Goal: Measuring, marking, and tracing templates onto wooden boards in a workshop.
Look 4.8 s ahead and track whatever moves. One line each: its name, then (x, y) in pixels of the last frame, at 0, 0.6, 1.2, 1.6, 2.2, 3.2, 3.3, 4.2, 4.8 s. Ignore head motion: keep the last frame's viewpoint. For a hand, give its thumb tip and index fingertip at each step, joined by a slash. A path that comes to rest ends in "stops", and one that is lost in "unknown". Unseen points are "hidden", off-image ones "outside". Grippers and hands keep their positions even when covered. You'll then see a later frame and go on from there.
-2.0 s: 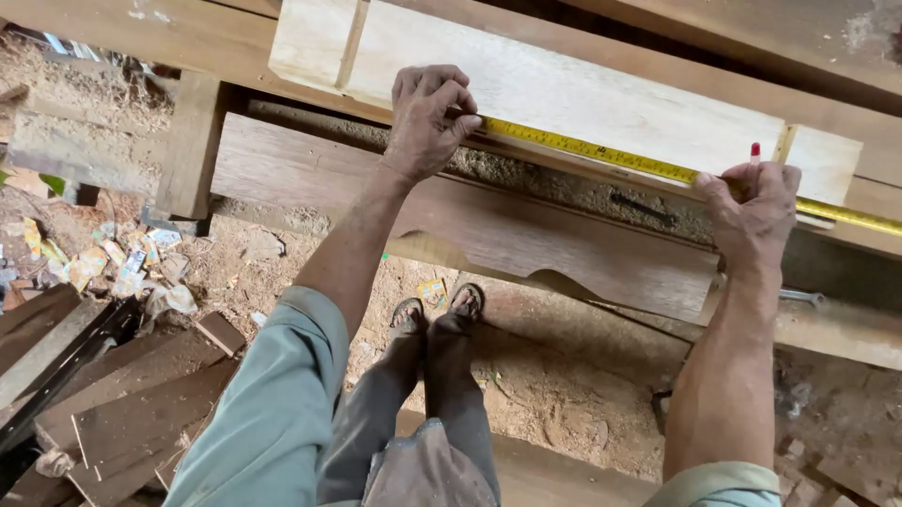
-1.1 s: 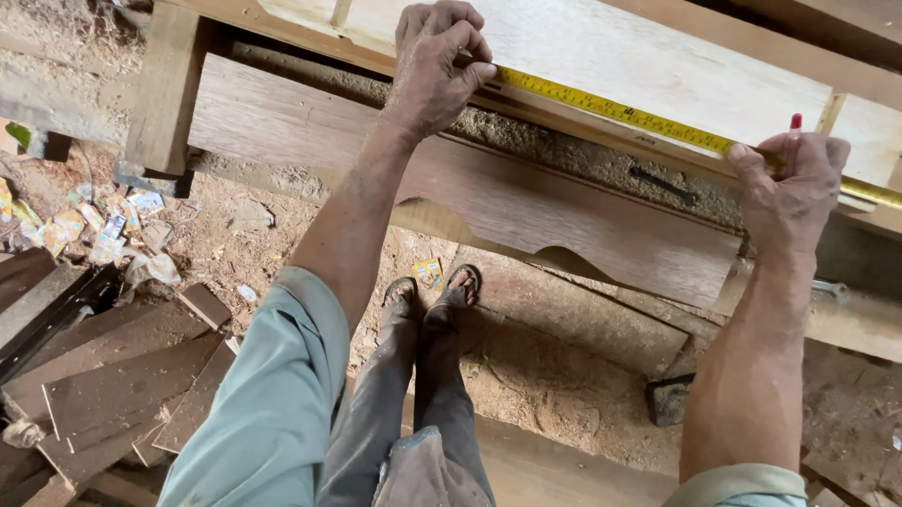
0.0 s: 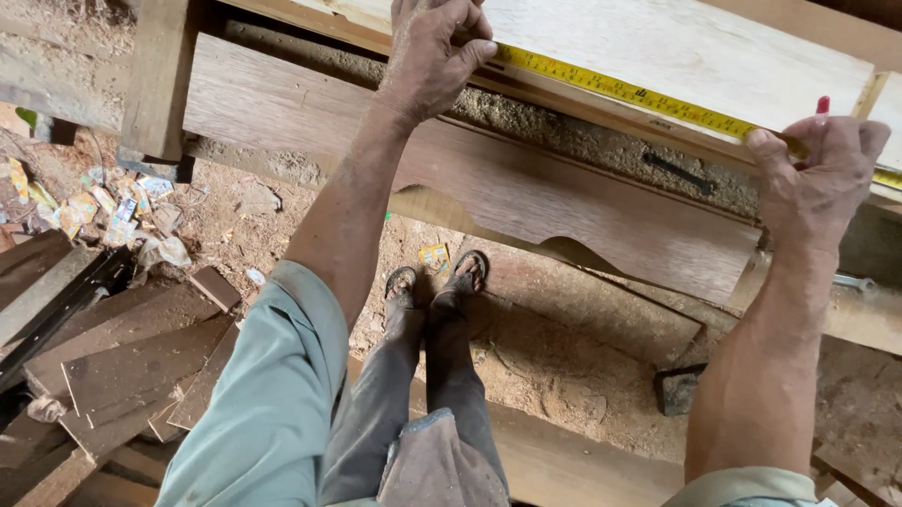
yellow measuring tape: (655, 101) (657, 103) (693, 116) (703, 118) (712, 122) (706, 124) (700, 122) (680, 117) (698, 116)
pen with red cap: (820, 115) (821, 118) (817, 119) (802, 125) (798, 125) (796, 125) (799, 130) (810, 130) (811, 128)
right hand: (765, 120)/(797, 139) (764, 130)/(794, 137) (755, 123)/(788, 136) (753, 129)/(788, 143) (751, 128)/(786, 146) (747, 133)/(778, 153) (745, 137)/(781, 157) (759, 140)/(784, 150) (767, 133)/(800, 134)

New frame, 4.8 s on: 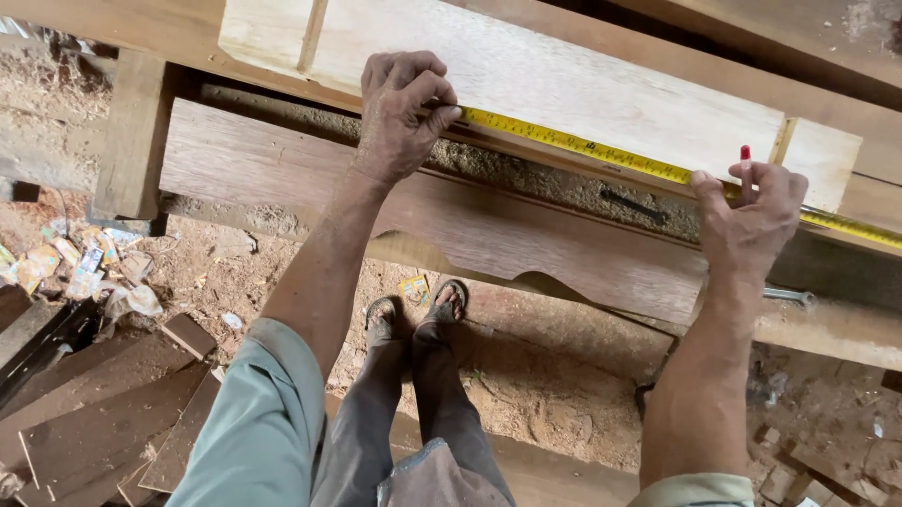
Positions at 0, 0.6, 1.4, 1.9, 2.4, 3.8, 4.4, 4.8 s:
yellow measuring tape: (648, 163) (683, 167) (689, 167) (692, 158) (701, 156) (682, 138) stops
pen with red cap: (746, 169) (596, 136) (600, 127) (598, 129) (620, 139) (612, 163) stops
left hand: (461, 104)/(447, 99) (466, 104)/(452, 100) (490, 110)/(484, 93) (519, 111)/(507, 112) stops
right hand: (710, 173)/(737, 175) (575, 140)/(597, 140) (579, 134)/(596, 140) (577, 136)/(598, 141) (610, 128)/(613, 135) (566, 145)/(575, 147) stops

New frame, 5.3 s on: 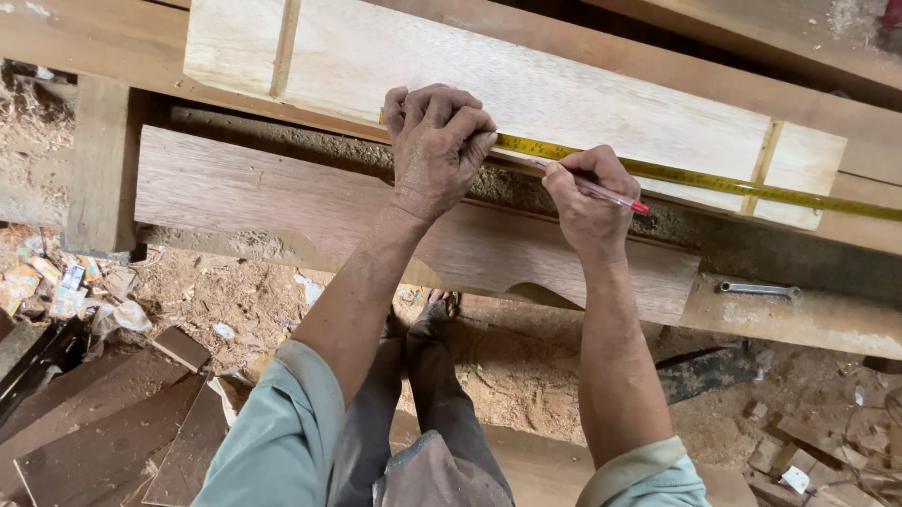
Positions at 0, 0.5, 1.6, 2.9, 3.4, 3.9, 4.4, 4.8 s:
yellow measuring tape: (662, 172) (660, 172) (667, 185) outside stops
pen with red cap: (595, 189) (595, 191) (566, 298) (509, 405) (472, 303) (505, 216) (533, 199) (539, 198)
metal try square: hidden hidden outside outside outside (487, 94) (528, 72) (532, 72)
left hand: (497, 130)/(489, 132) (497, 129)/(491, 132) (495, 135)/(479, 128) outside (142, 56)/(123, 10) (435, 193)/(441, 163) (460, 189)/(532, 96) (471, 191)/(536, 107)
right hand: (554, 162)/(560, 171) (554, 161)/(559, 169) (528, 279)/(519, 278) (490, 390)/(476, 392) (451, 290)/(438, 296) (470, 190)/(466, 184) (497, 174)/(497, 170) (502, 176)/(504, 169)

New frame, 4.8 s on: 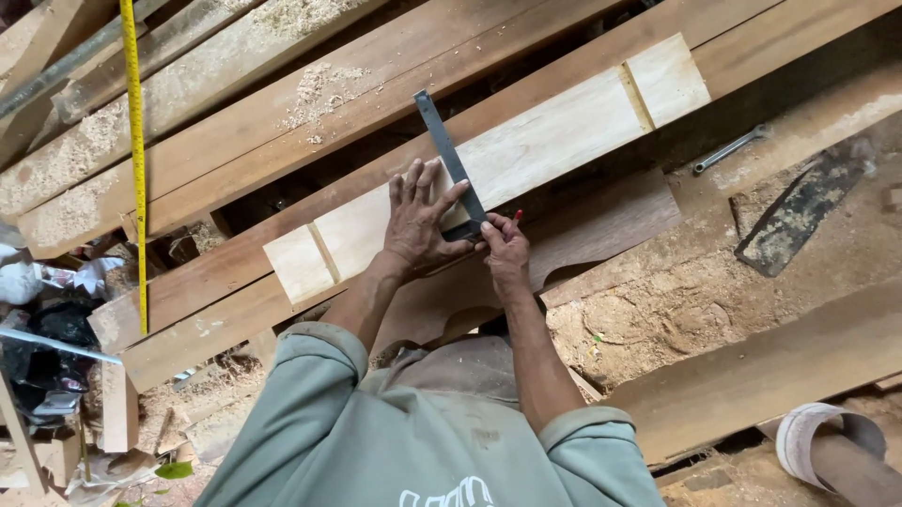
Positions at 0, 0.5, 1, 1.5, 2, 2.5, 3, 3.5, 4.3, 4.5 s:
right hand: (484, 224)/(483, 218) (485, 224)/(483, 218) (484, 223)/(482, 217) (480, 223)/(481, 215) (481, 224)/(481, 216) (519, 195)/(502, 208) (491, 192)/(492, 195) (493, 200)/(492, 204) (509, 208)/(512, 230) (496, 216)/(493, 233)

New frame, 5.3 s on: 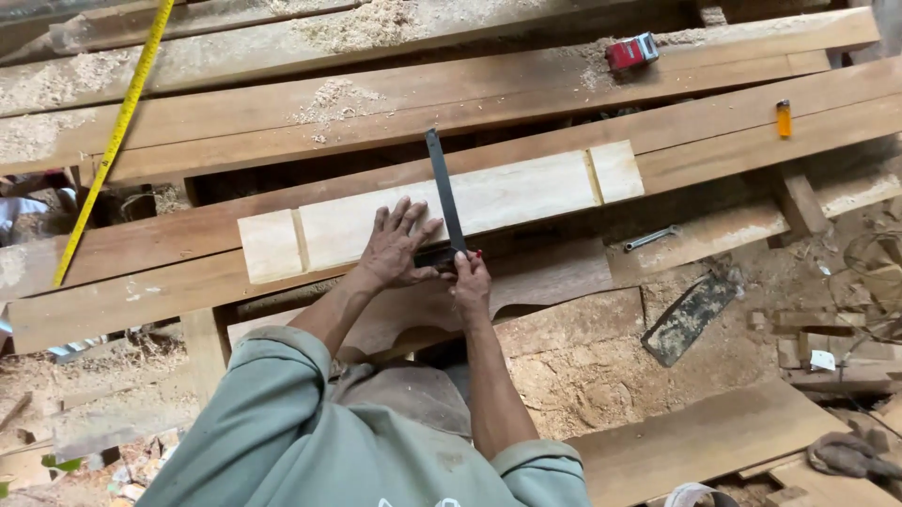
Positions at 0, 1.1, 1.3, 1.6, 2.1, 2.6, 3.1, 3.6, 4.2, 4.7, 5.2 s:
pen with red cap: (476, 256) (684, 215) (691, 216) (684, 225) (636, 268) (669, 194) (619, 220) (649, 202) (670, 192) stops
metal try square: (447, 201) (696, 162) stops
scalloped wooden template board: (430, 303) (429, 311) (434, 315) (431, 335) (420, 337) (437, 205) (438, 213) (467, 200) stops
left hand: (435, 278)/(439, 224) (425, 335)/(413, 291) (418, 340)/(414, 291) (433, 367)/(423, 307) (426, 374)/(420, 310) (433, 254)/(402, 201) (299, 267)/(241, 251) (331, 251)/(282, 240) (338, 274)/(284, 237) (332, 273)/(291, 240) (327, 275)/(288, 244)
right hand: (460, 254)/(458, 253) (682, 196)/(674, 196) (683, 202)/(671, 201) (661, 226)/(664, 230) (615, 270)/(617, 276) (645, 193)/(654, 197) (606, 213)/(612, 228) (628, 197)/(627, 207) (644, 195)/(663, 195) stops

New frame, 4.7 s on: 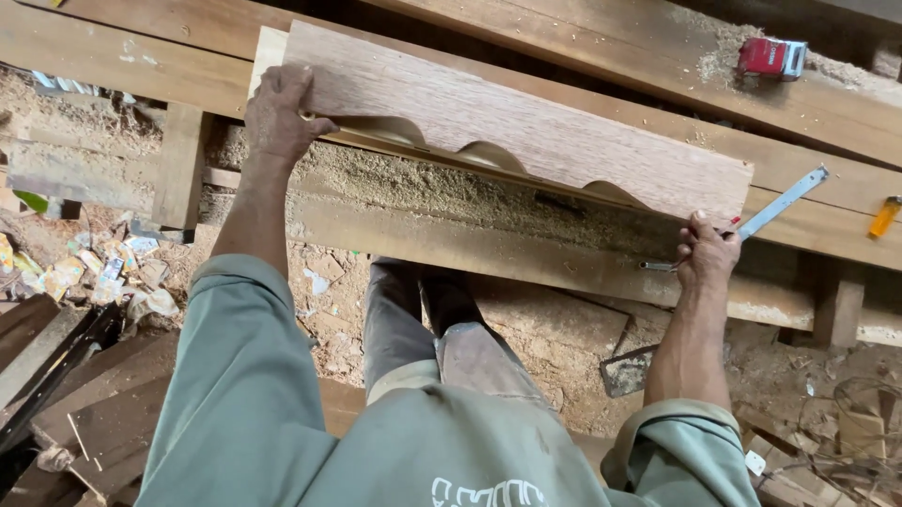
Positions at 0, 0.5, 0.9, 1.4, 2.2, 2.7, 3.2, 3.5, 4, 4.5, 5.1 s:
pen with red cap: (731, 223) (727, 223) (729, 219) (728, 220) (731, 214) (728, 219) (652, 210) (579, 175) (543, 131) (540, 139) (540, 129)
scalloped wooden template board: (514, 121) (512, 122) (514, 123) (516, 124) (517, 123) (518, 124) (524, 125) (525, 127) (494, 118) stops
left hand: (336, 126)/(309, 67) (330, 125)/(303, 71) (328, 125)/(308, 76) (327, 126)/(316, 79) stops
right hand: (700, 213)/(716, 221) (696, 212)/(714, 219) (698, 209)/(715, 219) (700, 210)/(719, 220) (697, 208)/(715, 215) (702, 205)/(723, 220) (635, 204)/(631, 207) (548, 188)/(583, 172) (527, 183)/(546, 116) stops

